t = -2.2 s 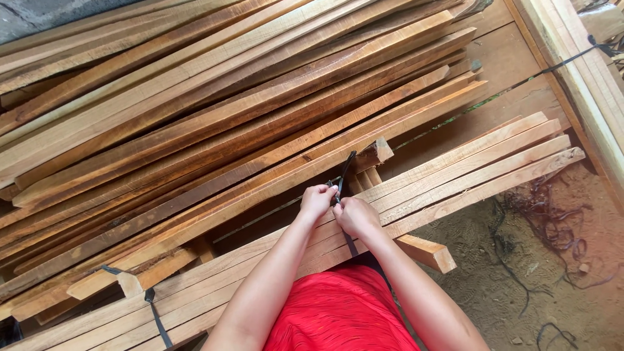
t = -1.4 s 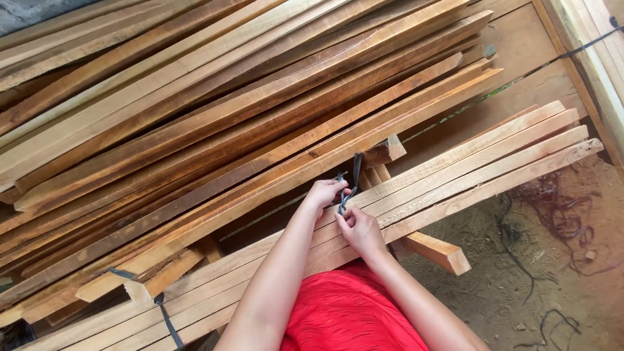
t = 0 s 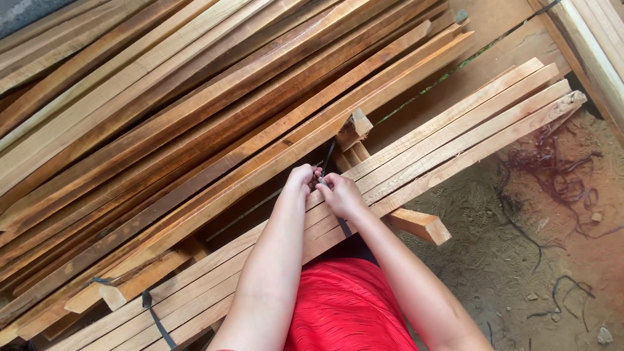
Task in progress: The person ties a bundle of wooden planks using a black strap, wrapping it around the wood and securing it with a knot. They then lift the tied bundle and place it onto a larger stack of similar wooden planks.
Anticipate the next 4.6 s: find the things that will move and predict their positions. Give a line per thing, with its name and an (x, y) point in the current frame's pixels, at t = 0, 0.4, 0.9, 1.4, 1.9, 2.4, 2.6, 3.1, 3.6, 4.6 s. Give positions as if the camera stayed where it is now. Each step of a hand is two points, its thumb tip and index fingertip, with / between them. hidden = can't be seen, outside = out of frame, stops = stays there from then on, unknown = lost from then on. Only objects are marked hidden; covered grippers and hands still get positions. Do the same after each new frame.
bundle of wooden planks: (307, 226) (307, 226) (307, 226) (307, 226) (307, 226) (307, 226) (307, 226) (307, 226) (307, 226) (308, 241)
black strap: (320, 180) (330, 184) (317, 189) (316, 192) (316, 195) (318, 196) (323, 179) (326, 187) (324, 199) (324, 195)
left hand: (326, 171)/(332, 175) (324, 165)/(330, 167) (309, 171)/(314, 170) (306, 172)/(312, 172) (308, 166)/(314, 170) (309, 168)/(315, 175) (320, 176)/(325, 177) (325, 192)/(324, 192) (327, 196)/(326, 195) (344, 205)/(330, 205)
right hand: (318, 185)/(325, 184) (334, 191)/(334, 197) (321, 204)/(323, 213) (318, 208)/(325, 216) (318, 213)/(323, 219) (322, 214)/(323, 213) (325, 188)/(326, 181) (322, 179)/(325, 177) (323, 165)/(324, 165) (356, 217)/(342, 214)

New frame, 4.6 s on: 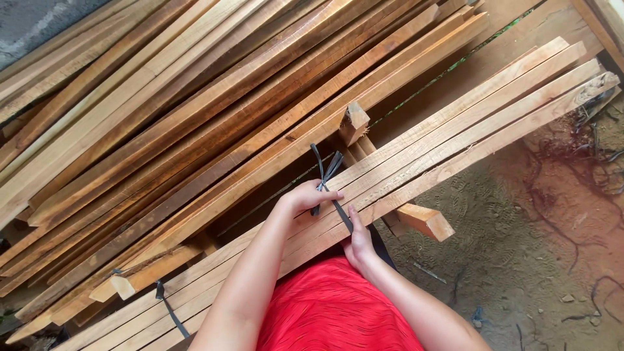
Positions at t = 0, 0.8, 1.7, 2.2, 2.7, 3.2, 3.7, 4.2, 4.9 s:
bundle of wooden planks: (302, 232) (307, 233) (270, 252) (249, 264) (199, 315) (181, 329) (168, 332) (187, 328) (248, 280)
black strap: (325, 187) (322, 181) (329, 199) (341, 162) (341, 172) stops
left hand: (341, 196)/(328, 196) (338, 200)/(318, 194) (326, 253)/(320, 212) (328, 254)/(311, 217) outside outside/(152, 347) (136, 347)/(154, 339) outside/(157, 348) (233, 296)/(254, 280)
right hand: (353, 207)/(342, 205) (351, 206)/(340, 205) (305, 189)/(316, 188) (284, 191)/(289, 190) outside/(146, 343) outside/(139, 304) outside/(142, 306) outside/(99, 335) (236, 273)/(255, 237)

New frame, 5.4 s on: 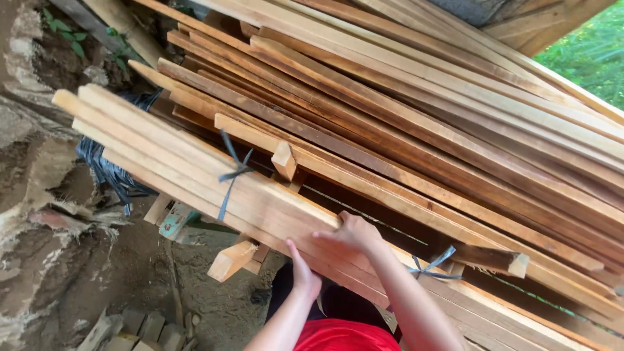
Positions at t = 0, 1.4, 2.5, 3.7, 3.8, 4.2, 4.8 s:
bundle of wooden planks: (317, 239) (357, 286) (371, 284) (369, 290) (369, 293) (351, 280) (348, 280)
black strap: (421, 271) (421, 271) (421, 271) (385, 309) (388, 305) (407, 318) (407, 318)
left hand: (284, 244)/(306, 237) (433, 299)/(412, 290) (441, 295)/(411, 285) (385, 314)/(391, 278) (365, 318)/(378, 270) (343, 292)/(372, 269) (346, 296)/(372, 269)
right hand: (311, 239)/(340, 221) (422, 346)/(412, 331) (442, 316)/(413, 299) (410, 336)/(388, 342) (391, 328)/(393, 330) (360, 304)/(381, 282) (356, 310)/(381, 285)

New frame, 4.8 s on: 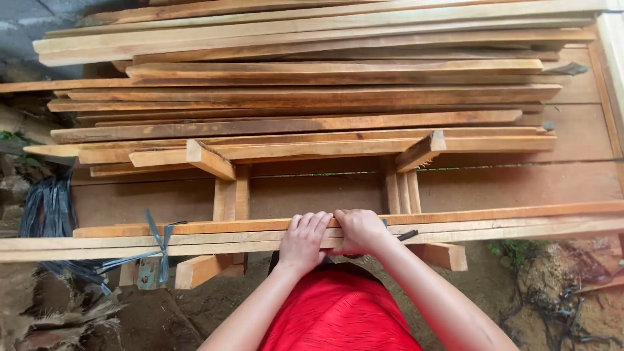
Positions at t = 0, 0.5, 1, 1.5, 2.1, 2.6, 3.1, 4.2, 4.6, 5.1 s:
bundle of wooden planks: (317, 234) (266, 245) (225, 250) (222, 247) (228, 245) (291, 240) (298, 238) (304, 220) (304, 220) (300, 225)
left hand: (320, 248)/(327, 213) (144, 246)/(102, 239) (113, 258)/(139, 242) (128, 254)/(155, 238) (114, 267)/(143, 250) (269, 275)/(273, 264) (278, 254)/(285, 246) (279, 236)/(286, 230) (294, 241)/(296, 246) (287, 218)/(267, 195)
right hand: (331, 253)/(343, 222) (210, 247)/(214, 223) (131, 248)/(153, 225) (127, 248)/(164, 227) (148, 226)/(162, 220) (292, 210)/(302, 215) (293, 218)/(307, 238) (283, 206)/(312, 199) (282, 204)/(309, 198) (289, 198)/(308, 201)

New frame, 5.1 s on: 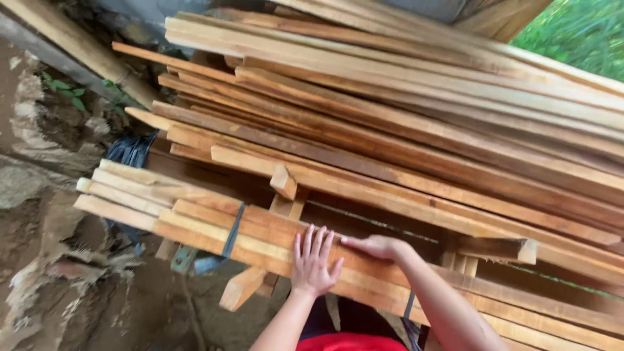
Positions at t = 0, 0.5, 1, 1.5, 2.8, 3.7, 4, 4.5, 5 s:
bundle of wooden planks: (346, 268) (329, 262) (282, 258) (276, 247) (273, 248) (359, 263) (366, 271) (385, 276) (394, 280)
black strap: (409, 306) (409, 306) (409, 306) (409, 306) (409, 306) (409, 306) (440, 317) (437, 302) (437, 302)
left hand: (341, 260)/(329, 230) (324, 250)/(323, 240) (178, 230)/(177, 244) (196, 224)/(190, 230) (197, 215)/(168, 238) (383, 247)/(374, 235) (400, 246)/(387, 239) (471, 280)/(440, 267) (466, 294)/(427, 269)
right hand: (346, 239)/(357, 245) (304, 247)/(307, 230) (201, 223)/(211, 184) (203, 219)/(229, 192) (216, 211)/(222, 194) (390, 279)/(405, 262) (411, 332)/(409, 327) (435, 299)/(416, 302) (451, 304)/(423, 294)

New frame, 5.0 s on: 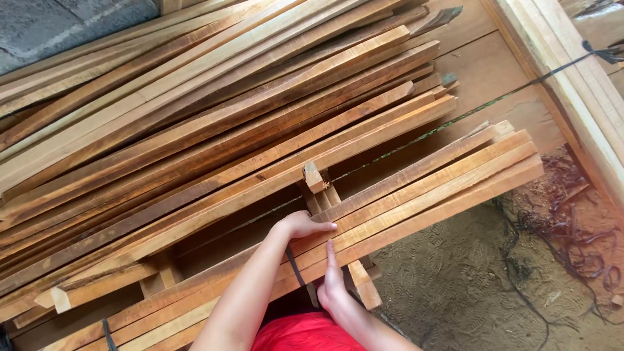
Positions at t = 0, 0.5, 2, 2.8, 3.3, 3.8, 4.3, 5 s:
bundle of wooden planks: (288, 258) (289, 262) (238, 286) (241, 278) (259, 284) (249, 311) (284, 271) (302, 269)
left hand: (334, 229)/(309, 225) (338, 230)/(308, 226) (270, 278)/(247, 255) (236, 309)/(241, 302) (253, 303)/(262, 297) (278, 297)/(288, 300) (348, 219)/(343, 218) (354, 234)/(345, 242)
right hand: (333, 244)/(322, 246) (334, 245)/(327, 246) (238, 243)/(270, 240) (226, 262)/(263, 256) (246, 334)/(256, 275) (268, 316)/(259, 296) (339, 269)/(334, 267) (337, 253)/(323, 249)

